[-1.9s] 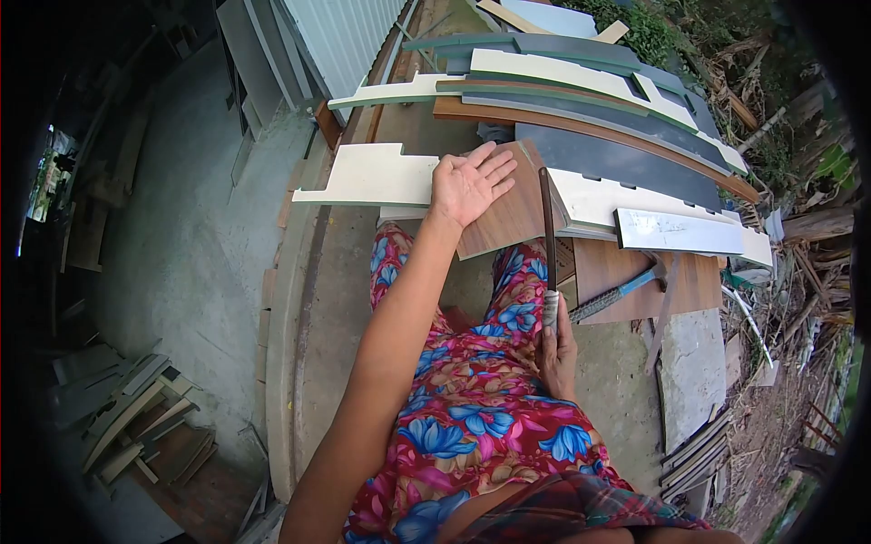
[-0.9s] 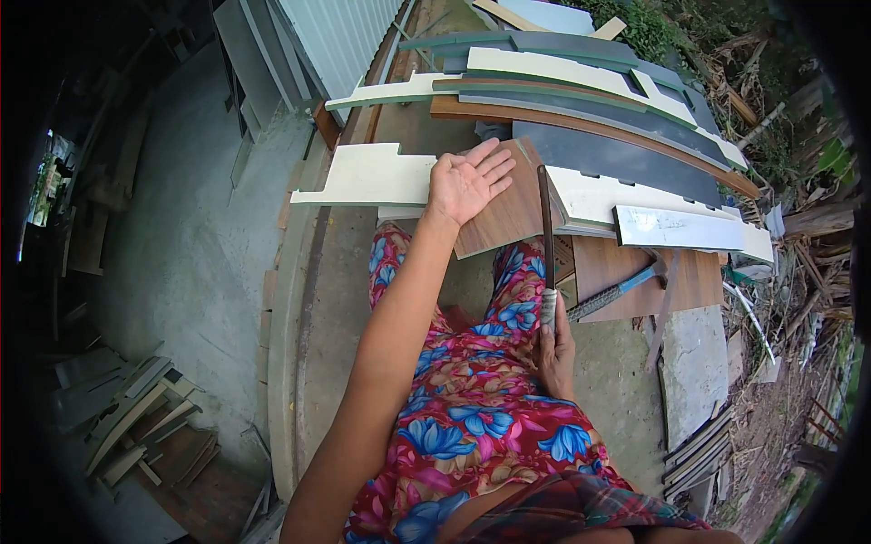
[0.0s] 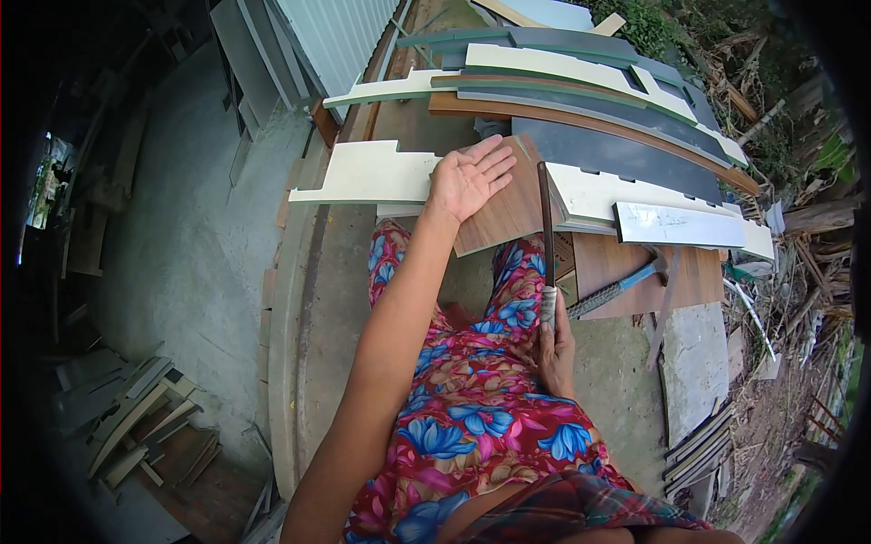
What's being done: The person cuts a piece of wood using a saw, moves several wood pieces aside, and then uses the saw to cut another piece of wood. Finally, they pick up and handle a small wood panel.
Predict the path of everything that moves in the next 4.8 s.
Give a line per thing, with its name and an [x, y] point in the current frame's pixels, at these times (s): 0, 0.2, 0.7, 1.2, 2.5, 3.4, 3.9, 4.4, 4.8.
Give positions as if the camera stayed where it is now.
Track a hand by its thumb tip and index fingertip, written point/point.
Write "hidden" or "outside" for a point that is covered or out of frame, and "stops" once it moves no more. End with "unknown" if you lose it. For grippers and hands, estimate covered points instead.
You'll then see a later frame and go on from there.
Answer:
narrow hand saw with wrapped handle: [550, 248] [550, 248] [548, 248] [548, 248] [548, 248] [573, 211] [576, 213] [566, 214] [563, 207]
left hand: [471, 154]/[500, 138] [471, 154]/[499, 139] [482, 152]/[502, 143] [483, 153]/[503, 144] [521, 192]/[520, 165] [511, 164]/[495, 139] [531, 158]/[502, 151] [518, 145]/[502, 153] [518, 146]/[504, 153]
right hand: [542, 323]/[557, 290] [543, 322]/[557, 289] [543, 323]/[558, 289] [542, 324]/[558, 289] [544, 322]/[559, 288] [591, 281]/[595, 244] [594, 282]/[596, 244] [582, 294]/[584, 256] [580, 285]/[580, 246]

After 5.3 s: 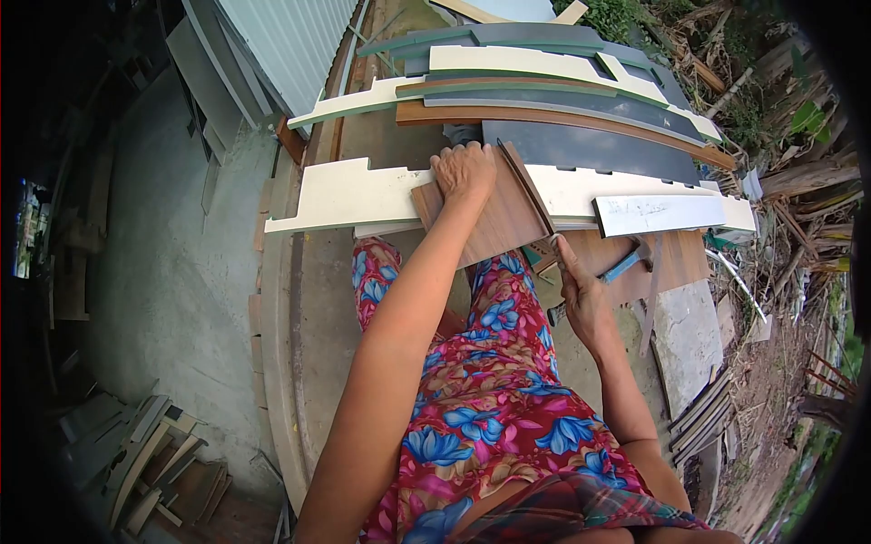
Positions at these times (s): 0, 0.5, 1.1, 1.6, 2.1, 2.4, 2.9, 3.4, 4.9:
narrow hand saw with wrapped handle: [538, 204] [520, 176] [525, 184] [521, 179] [515, 171] [560, 216] [575, 219] [552, 222] [516, 200]
left hand: [487, 147]/[474, 157] [487, 146]/[473, 155] [488, 147]/[475, 157] [488, 147]/[475, 156] [486, 146]/[474, 155] [488, 146]/[475, 156] [487, 153]/[472, 135] [500, 265]/[482, 206] [468, 243]/[483, 210]
right hand: [568, 277]/[563, 239] [552, 237]/[545, 201] [554, 246]/[548, 211] [555, 236]/[548, 203] [547, 227]/[538, 196] [596, 295]/[590, 254] [597, 300]/[598, 260] [575, 294]/[575, 257] [548, 282]/[550, 241]

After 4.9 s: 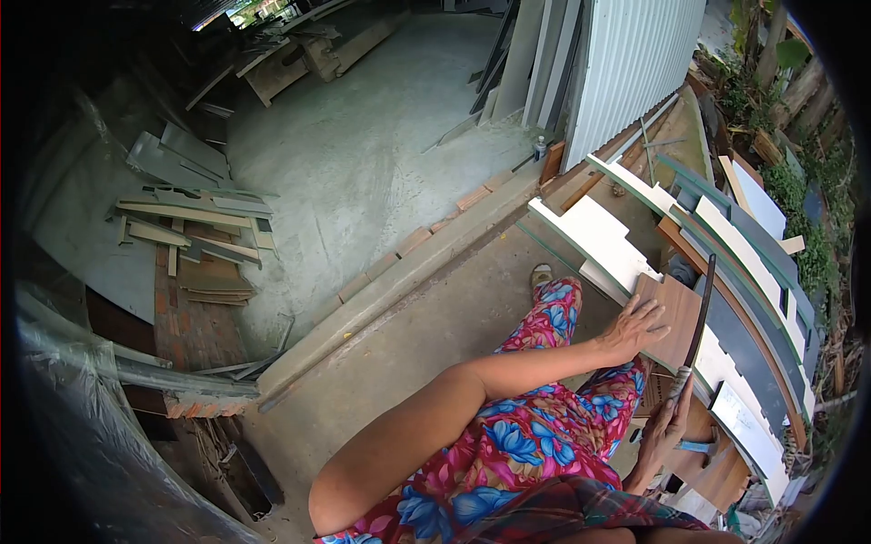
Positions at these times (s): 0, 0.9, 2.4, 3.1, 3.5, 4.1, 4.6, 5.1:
narrow hand saw with wrapped handle: [698, 333] [665, 318] [622, 305] stops
right hand: [673, 399]/[693, 374] [634, 388]/[657, 363] [603, 378]/[620, 348] stops

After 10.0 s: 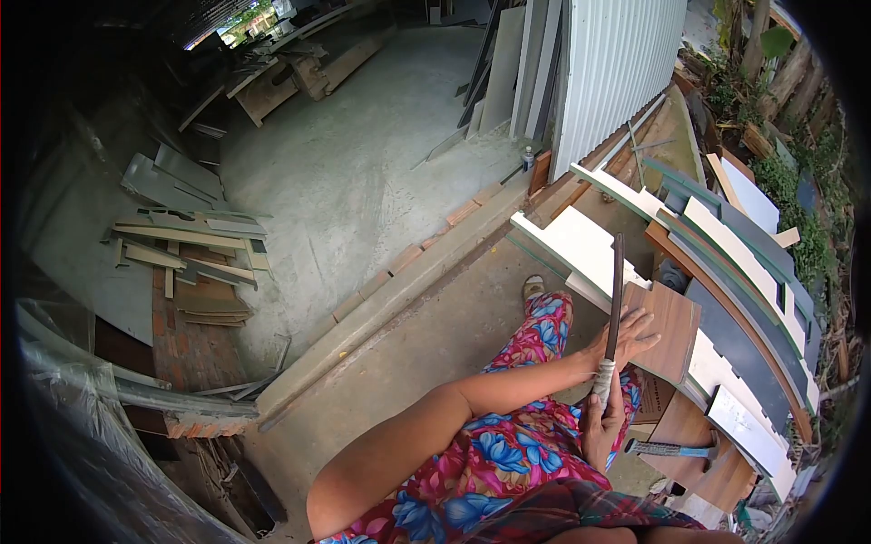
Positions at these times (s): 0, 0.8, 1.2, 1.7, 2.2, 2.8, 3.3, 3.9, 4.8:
narrow hand saw with wrapped handle: [614, 325] [615, 326] [633, 325] [667, 331] [701, 337] [688, 327] [689, 318] [682, 326] [733, 387]
left hand: [636, 349]/[654, 335] [637, 348]/[655, 336] [640, 345]/[661, 332] [634, 367]/[661, 324] [625, 280]/[625, 271] [478, 537]/[559, 516] [517, 532]/[573, 506] [507, 504]/[591, 489] [640, 348]/[660, 298]
right hand: [593, 396]/[610, 367] [594, 397]/[612, 369] [606, 392]/[627, 366] [631, 397]/[654, 374] [654, 400]/[681, 381] [645, 397]/[665, 375] [625, 397]/[657, 370] [640, 392]/[663, 372] [681, 422]/[692, 409]

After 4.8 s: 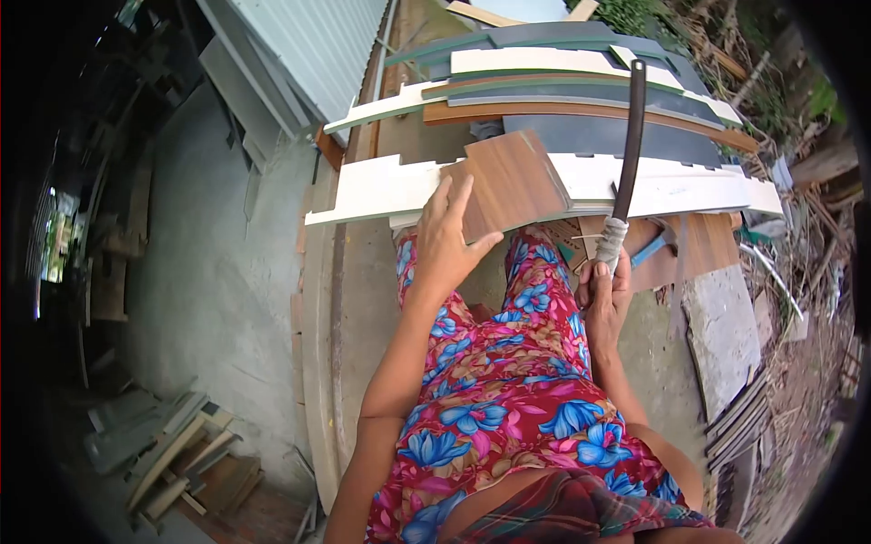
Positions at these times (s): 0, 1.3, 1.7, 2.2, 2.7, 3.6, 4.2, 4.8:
narrow hand saw with wrapped handle: [626, 184] [574, 220] [569, 217] [567, 213] [559, 179] [602, 212] [605, 179] [588, 110]
small notched brown wood panel: [508, 185] [505, 187] [506, 186] [503, 186] [503, 185] [504, 171] [518, 158] [517, 149]
left hand: [492, 233]/[467, 175] [526, 214]/[533, 167] [524, 213]/[527, 167] [522, 210]/[527, 166] [524, 207]/[527, 164] [521, 180]/[529, 148] [545, 154]/[549, 141] [557, 149]/[545, 135]
right hand: [599, 262]/[601, 237] [587, 291]/[596, 257] [581, 288]/[590, 253] [581, 283]/[585, 248] [580, 254]/[581, 217] [604, 299]/[618, 262] [614, 276]/[628, 231] [611, 200]/[619, 155]

